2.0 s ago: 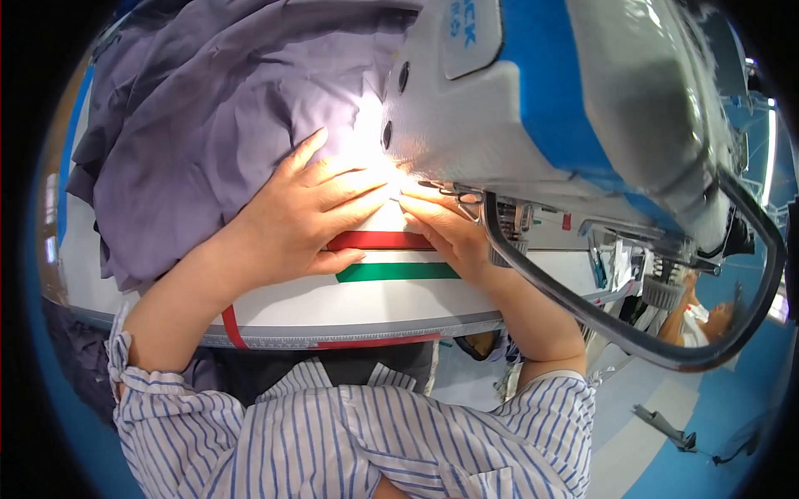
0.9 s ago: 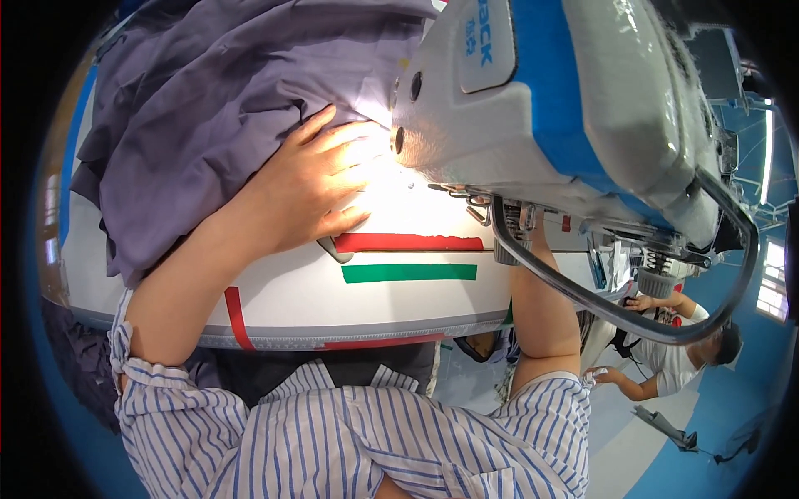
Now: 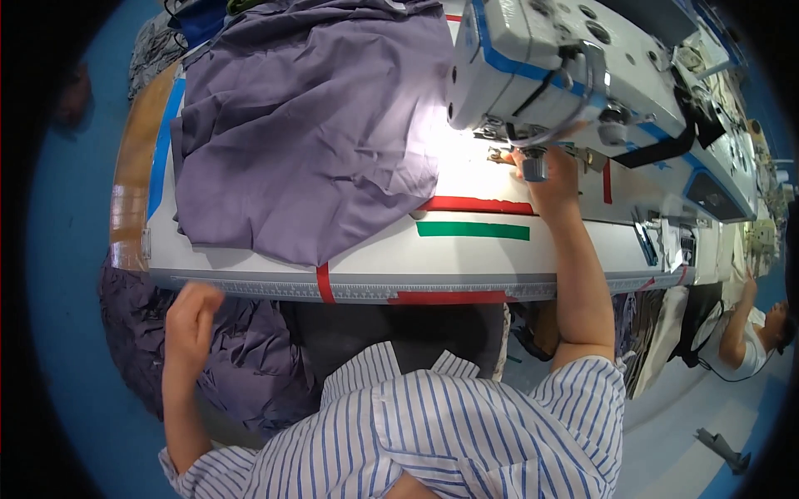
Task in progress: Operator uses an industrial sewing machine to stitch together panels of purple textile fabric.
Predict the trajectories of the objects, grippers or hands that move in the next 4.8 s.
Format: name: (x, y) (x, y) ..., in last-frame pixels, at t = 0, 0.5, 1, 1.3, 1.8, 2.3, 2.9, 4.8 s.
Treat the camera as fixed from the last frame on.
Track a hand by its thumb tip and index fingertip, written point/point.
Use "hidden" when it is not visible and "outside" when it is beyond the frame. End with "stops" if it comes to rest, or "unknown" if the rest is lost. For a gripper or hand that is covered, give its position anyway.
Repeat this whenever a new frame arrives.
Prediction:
purple fabric garment: (306, 131) (267, 135) (249, 211) (242, 241) (255, 298) (255, 298) (255, 298) (324, 372)
left hand: (203, 313)/(216, 301) (260, 205)/(249, 209) (391, 221)/(386, 172) (395, 221)/(381, 199) (286, 329)/(264, 330) (319, 337)/(316, 301) (326, 334)/(321, 304) unknown
right hand: (518, 153)/(522, 162) (534, 159)/(527, 150) (529, 164)/(528, 163) (517, 192)/(517, 186) (422, 361)/(420, 363) (462, 205)/(485, 193) (514, 157)/(513, 167) (539, 426)/(535, 396)

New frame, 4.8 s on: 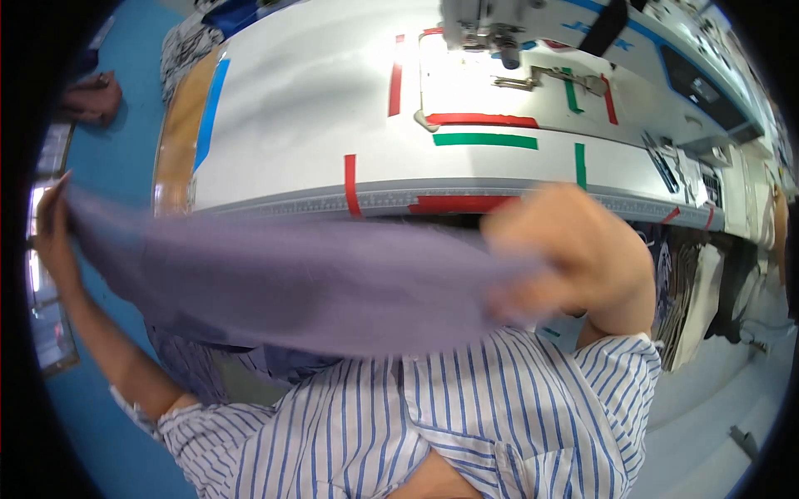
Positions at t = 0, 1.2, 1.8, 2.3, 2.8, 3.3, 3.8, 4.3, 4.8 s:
purple fabric garment: (306, 284) (358, 218) (360, 206) (344, 184) (355, 196) (353, 218) (380, 219) (386, 210) (398, 215)
left hand: (61, 197)/(61, 183) (453, 130)/(446, 143) (470, 103)/(451, 114) (452, 138)/(452, 116) (206, 116)/(212, 119) (121, 206)/(128, 198) (427, 97)/(429, 77) (465, 119)/(459, 119) (462, 102)/(453, 101)
right hand: (483, 304)/(482, 270) (473, 138)/(478, 114) (475, 121)/(475, 114) (502, 123)/(490, 116) (533, 141)/(523, 135) (559, 145)/(547, 135) (495, 134)/(481, 128) (487, 129)/(479, 124) (481, 111)/(483, 108)

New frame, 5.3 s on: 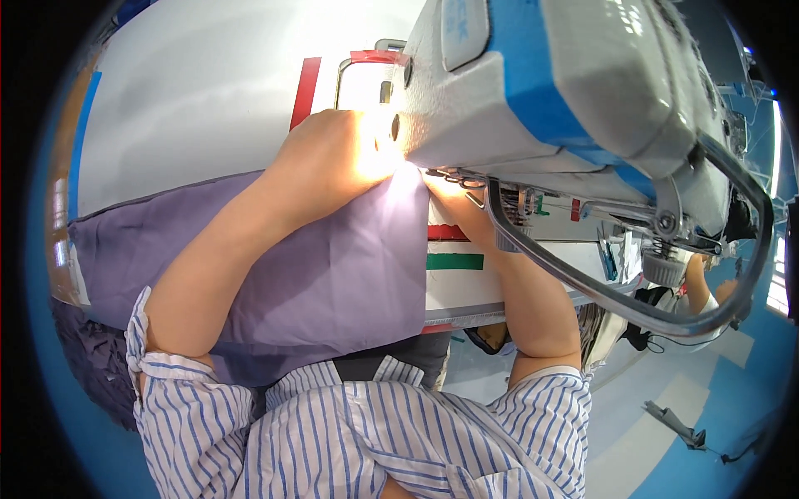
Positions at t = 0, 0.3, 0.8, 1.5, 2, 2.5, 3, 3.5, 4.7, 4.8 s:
purple fabric garment: (300, 268) (301, 270) (304, 266) (301, 266) (271, 261) (260, 291) (271, 265) (255, 275) (296, 301) (284, 280)
left hand: (396, 151)/(384, 145) (388, 149)/(381, 143) (386, 149)/(374, 140) (381, 144)/(371, 131) (209, 246)/(179, 189) (186, 202)/(180, 155) (320, 313)/(321, 299) (341, 356)/(330, 355) (342, 396)/(342, 395) (382, 396)/(390, 394)
right hand: (423, 172)/(430, 158) (431, 170)/(438, 156) (470, 152)/(477, 139) (483, 165)/(490, 152) (338, 370)/(329, 329) (340, 419)/(352, 413) (362, 331)/(369, 323) (366, 373)/(367, 352) (367, 373)/(369, 377) (372, 381)/(378, 384)

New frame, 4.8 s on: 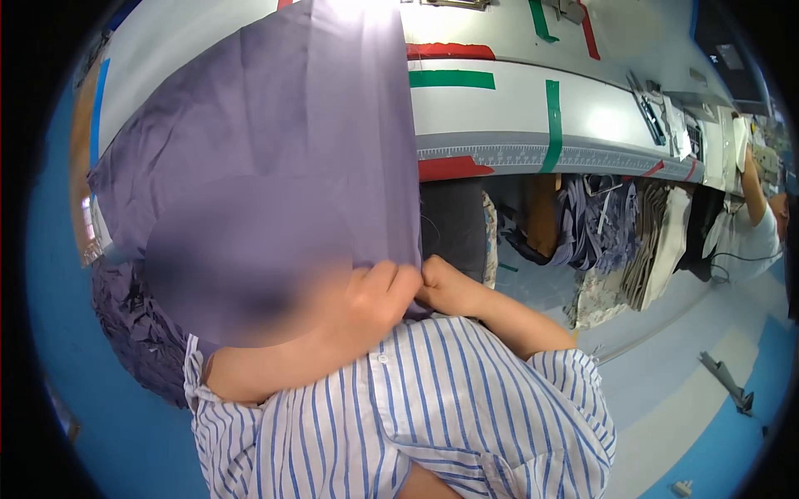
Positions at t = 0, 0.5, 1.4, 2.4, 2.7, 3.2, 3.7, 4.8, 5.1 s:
purple fabric garment: (275, 162) (277, 147) (297, 111) (274, 71) (243, 49) (238, 83) (253, 119) (225, 182) (235, 183)
left hand: (390, 285)/(397, 280) (407, 269)/(394, 269) outside outside outside (251, 24)/outside (179, 74)/(165, 54) (293, 274)/(276, 242) (259, 287)/(263, 263)
right hand: (392, 286)/(404, 296) (437, 229)/(428, 202) (411, 222)/(388, 211) (396, 171)/(375, 160) (363, 122)/(338, 116) (382, 104)/(352, 100) (401, 57)/(388, 33) (293, 328)/(301, 322) (301, 331)/(311, 328)

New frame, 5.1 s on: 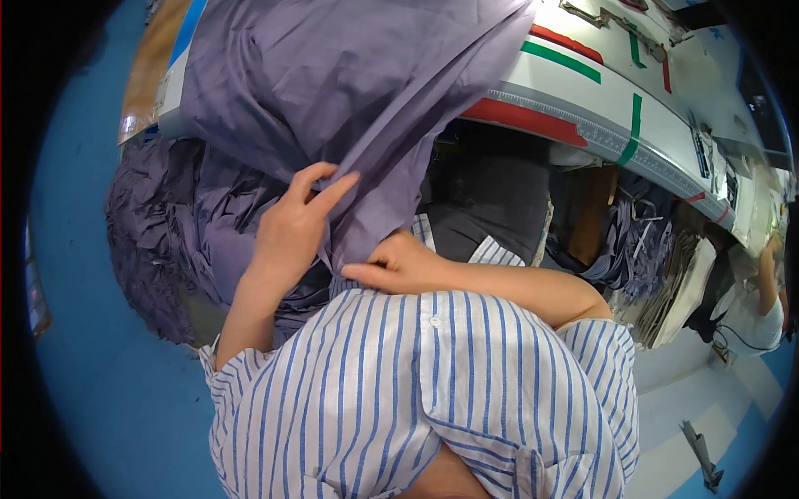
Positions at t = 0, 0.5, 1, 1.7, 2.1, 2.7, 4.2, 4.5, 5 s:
purple fabric garment: (337, 100) (332, 121) (296, 121) (386, 72) (433, 45) (439, 28) outside (349, 7) (372, 39)
left hand: (324, 213)/(339, 188) (283, 296)/(268, 293) (260, 342)/(239, 339) (350, 122)/(359, 97) outside outside unknown
right hand: (351, 274)/(359, 277) (425, 201)/(413, 183) (393, 156)/(373, 143) (477, 236)/(472, 227) (494, 223)/(484, 210) (503, 207)/(493, 192) (519, 80)/(513, 76) (510, 109)/(510, 74) (459, 247)/(442, 231)

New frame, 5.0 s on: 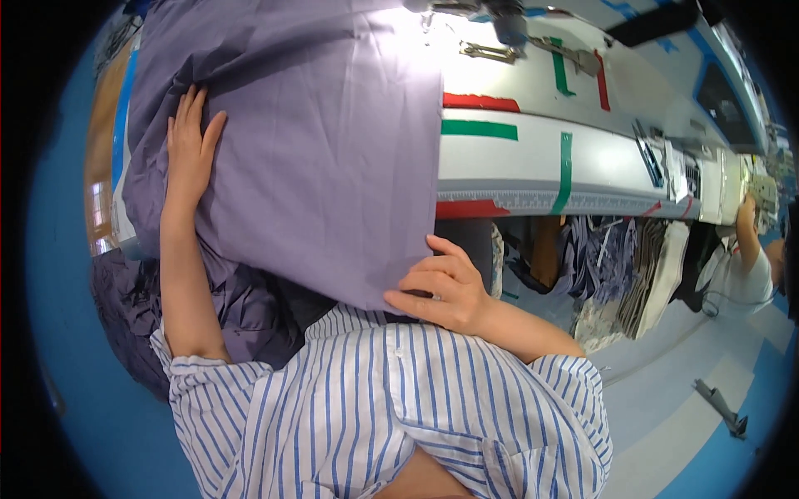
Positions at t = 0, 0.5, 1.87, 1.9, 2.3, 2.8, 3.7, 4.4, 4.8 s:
purple fabric garment: (300, 143) (312, 139) (307, 134) (305, 134) (306, 119) (324, 106) (315, 89) (303, 71) (275, 54)
left hand: (220, 118)/(207, 85) (367, 207)/(369, 147) (420, 244)/(403, 257) (421, 246)/(405, 257) (434, 257)/(420, 255) (366, 6)/outside outside outside (390, 71)/(377, 2)
right hand: (408, 304)/(391, 298) (425, 285)/(425, 274) (411, 309)/(412, 300) (410, 308)/(412, 300) (450, 241)/(447, 225) (435, 254)/(420, 244) (439, 206)/(423, 194) (438, 152)/(411, 128) (441, 139)/(414, 116)

